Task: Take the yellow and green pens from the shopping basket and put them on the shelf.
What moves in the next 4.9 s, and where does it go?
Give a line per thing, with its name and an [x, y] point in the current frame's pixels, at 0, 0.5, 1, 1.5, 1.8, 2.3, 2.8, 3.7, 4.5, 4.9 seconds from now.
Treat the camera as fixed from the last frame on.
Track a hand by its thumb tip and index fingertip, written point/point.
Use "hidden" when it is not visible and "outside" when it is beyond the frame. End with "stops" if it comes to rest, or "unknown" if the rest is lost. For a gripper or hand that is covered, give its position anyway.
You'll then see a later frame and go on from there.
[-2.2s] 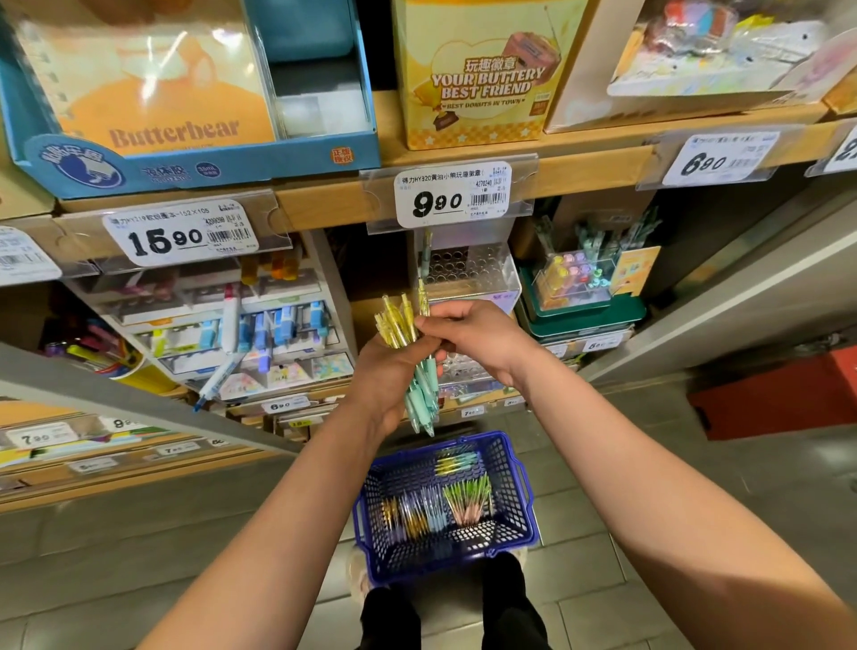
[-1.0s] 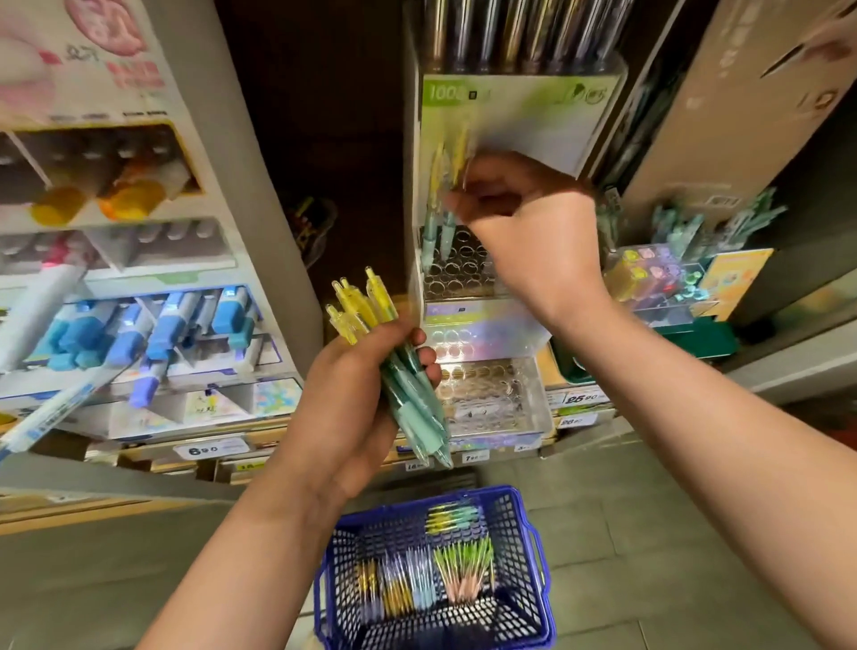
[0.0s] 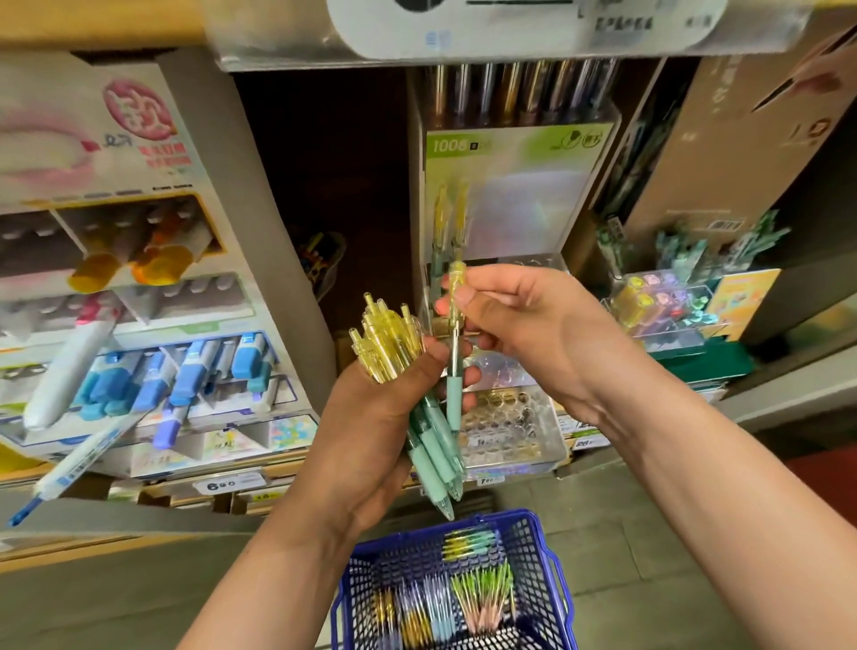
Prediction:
bunch of yellow and green pens: [412, 402] [404, 388] [402, 394] [412, 388] [425, 381] [430, 380] [426, 379] [428, 378] [407, 394] [407, 393]
yellow and green pen: [455, 348] [504, 234] [476, 240] [477, 240] [477, 240] [477, 240] [477, 240] [477, 240] hidden hidden
yellow and green pen: hidden hidden hidden hidden [448, 347] [528, 214] [520, 202] [491, 242] [491, 242] hidden
yellow and green pen: hidden hidden hidden hidden hidden hidden hidden [460, 353] [467, 222] [442, 255]
left hand: [443, 349]/[458, 343] [426, 338]/[431, 338] [419, 338]/[429, 342] [440, 342]/[455, 336] [456, 335]/[472, 327] [458, 325]/[468, 323] [452, 329]/[461, 316] [468, 338]/[482, 322] [428, 347]/[440, 332] [428, 340]/[443, 327]
right hand: [454, 299]/[442, 294] [531, 207]/[528, 191] [482, 230]/[485, 205] [440, 305]/[443, 312] [448, 298]/[442, 296] [570, 173]/[556, 170] [544, 165]/[534, 159] [437, 293]/[445, 319] [483, 193]/[480, 177] [441, 246]/[446, 247]

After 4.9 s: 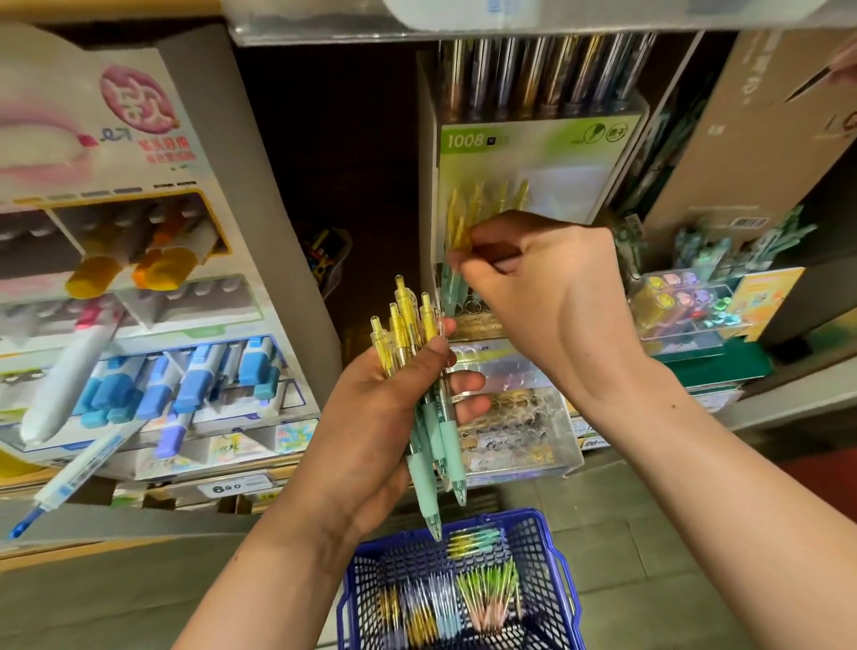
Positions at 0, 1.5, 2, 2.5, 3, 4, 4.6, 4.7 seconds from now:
bunch of yellow and green pens: [420, 399] [505, 462] [482, 447] [456, 427] [450, 429] [460, 478] [475, 483] [473, 483]
yellow and green pen: hidden [575, 437] [529, 402] [526, 207] [473, 260] hidden hidden hidden
yellow and green pen: hidden hidden hidden hidden hidden [546, 224] [531, 230] [528, 226]
left hand: [443, 344]/[457, 330] [544, 373]/[564, 417] [508, 357]/[541, 374] [472, 353]/[488, 355] [468, 365]/[485, 358] [483, 393]/[490, 393] [484, 404]/[504, 404] [480, 403]/[505, 404]
right hand: [455, 245]/[460, 247] [581, 373]/[571, 383] [536, 352]/[529, 347] [544, 201]/[550, 186] [488, 251]/[482, 255] [568, 200]/[561, 193] [546, 204]/[535, 199] [547, 202]/[536, 197]

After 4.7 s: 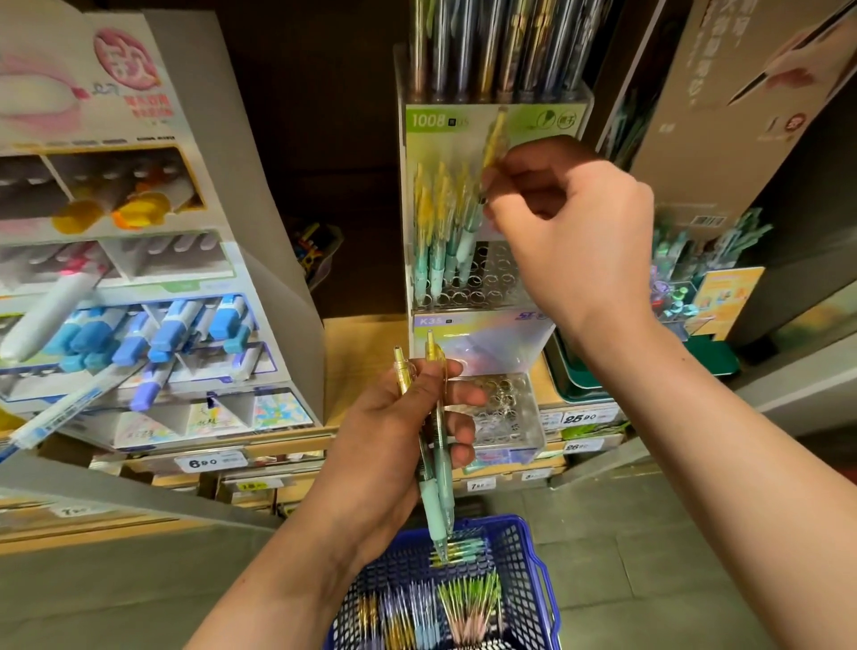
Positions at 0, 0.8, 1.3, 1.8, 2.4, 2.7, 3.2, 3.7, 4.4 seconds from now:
yellow and green pen: [479, 194] [461, 232] hidden hidden hidden hidden hidden hidden hidden
yellow and green pen: hidden [454, 400] [475, 350] [497, 209] [476, 236] [476, 236] hidden hidden hidden
yellow and green pen: hidden hidden [442, 442] [445, 443] [451, 405] [446, 389] [454, 197] [423, 243] [422, 255]
left hand: [438, 366]/[464, 371] [442, 347]/[464, 355] [447, 346]/[468, 360] [432, 351]/[464, 372] [452, 371]/[448, 351] [466, 370]/[450, 353] [426, 367]/[429, 365] [409, 364]/[427, 369] [393, 366]/[423, 371]
right hand: [497, 174]/[489, 170] [456, 257]/[484, 294] [496, 274]/[487, 295] [533, 176]/[514, 174] [482, 225]/[499, 247] [427, 338]/[461, 349] [480, 171]/[474, 168] [419, 218]/[432, 220] [436, 272]/[437, 265]

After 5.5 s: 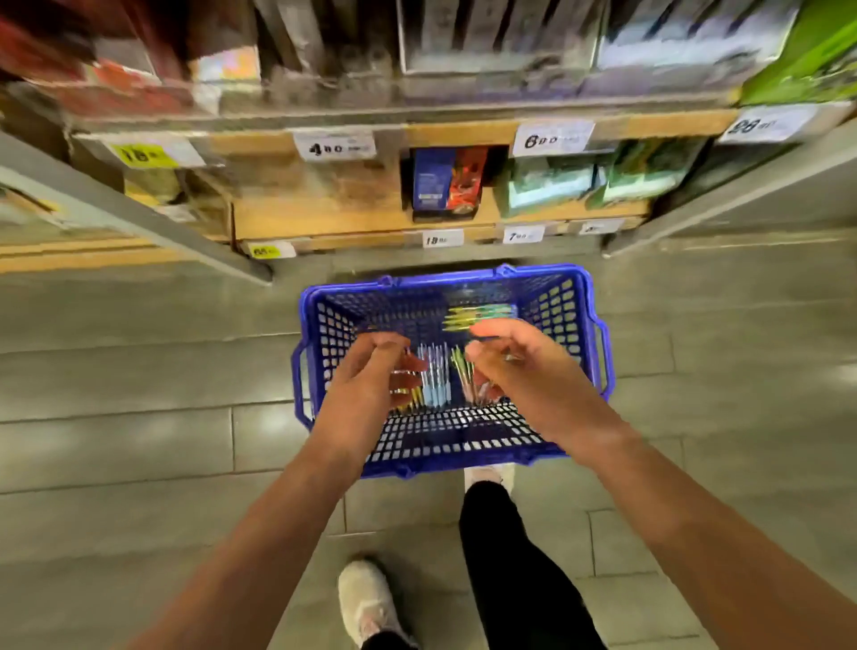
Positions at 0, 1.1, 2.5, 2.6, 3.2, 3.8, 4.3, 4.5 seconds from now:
second bunch of yellow and green pens: [478, 316] [478, 316] [421, 321] [413, 321] [414, 329] [421, 332] stops
yellow and green pen: hidden hidden hidden hidden [454, 329] [426, 337] hidden hidden
left hand: [395, 343]/[407, 349] [406, 340]/[415, 345] [421, 311]/[432, 310] [413, 308]/[421, 308] [419, 312]/[426, 313] [424, 315]/[430, 318] [424, 321]/[431, 320] [429, 319]/[439, 316]
right hand: [466, 349]/[464, 331] [482, 326]/[475, 312] [432, 341]/[431, 329] [449, 341]/[446, 333] [449, 327]/[448, 323] [477, 331]/[479, 325] [480, 329]/[470, 320] [439, 329]/[437, 329]

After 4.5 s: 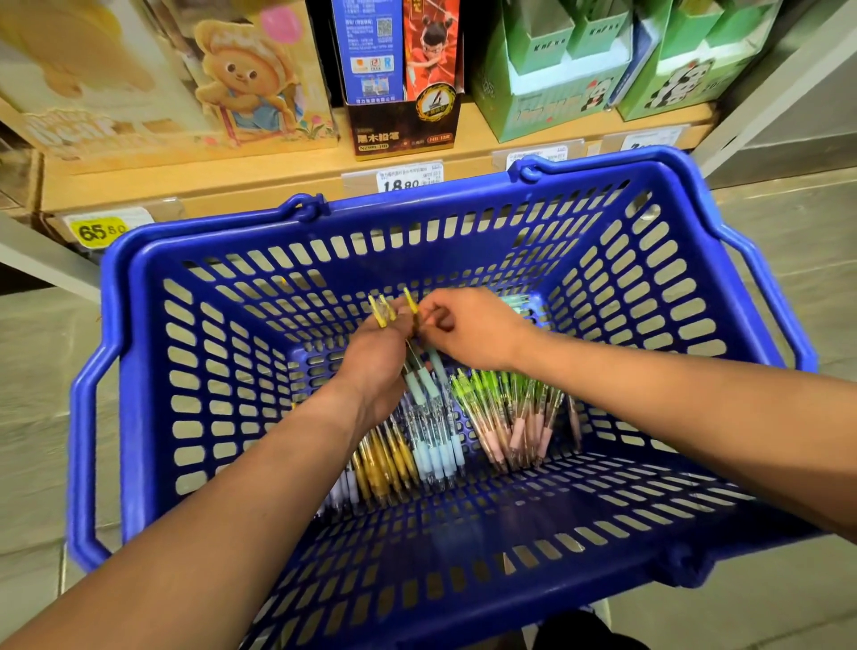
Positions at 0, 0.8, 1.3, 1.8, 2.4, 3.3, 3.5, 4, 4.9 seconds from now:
second bunch of yellow and green pens: [406, 354] [390, 363] [394, 353] [394, 364] [389, 368] [396, 370] [397, 373] [387, 369] [389, 370]
left hand: [405, 312]/[422, 309] [401, 325]/[400, 328] [398, 309]/[406, 313] [396, 321]/[403, 329] [401, 326]/[401, 332] [409, 334]/[405, 341] [415, 332]/[396, 344] [397, 326]/[402, 335] [402, 325]/[391, 333]
right hand: [425, 331]/[421, 331] [505, 334]/[470, 314] [424, 340]/[426, 343] [441, 348]/[433, 349] [488, 327]/[472, 319] [493, 319]/[474, 306] [502, 326]/[468, 303] [479, 311]/[468, 303] [489, 329]/[463, 314]

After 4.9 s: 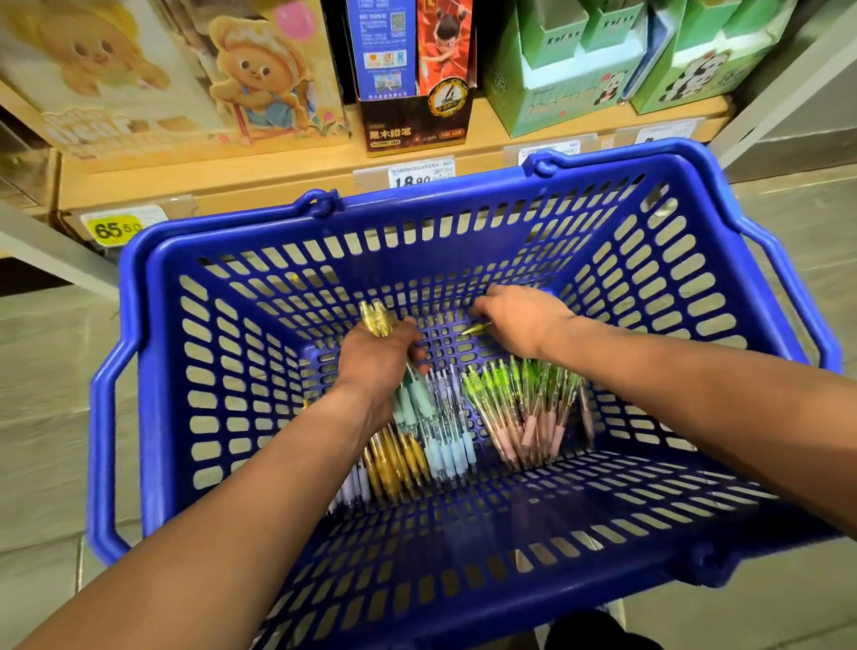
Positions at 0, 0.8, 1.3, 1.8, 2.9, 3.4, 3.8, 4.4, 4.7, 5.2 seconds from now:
second bunch of yellow and green pens: [399, 367] [388, 390] hidden hidden hidden hidden hidden hidden hidden hidden
yellow and green pen: [495, 323] [499, 363] hidden hidden hidden hidden hidden hidden hidden hidden
left hand: [413, 322]/[402, 330] [415, 287]/[419, 328] unknown
right hand: [500, 326]/[474, 311] [488, 366]/[471, 358] unknown

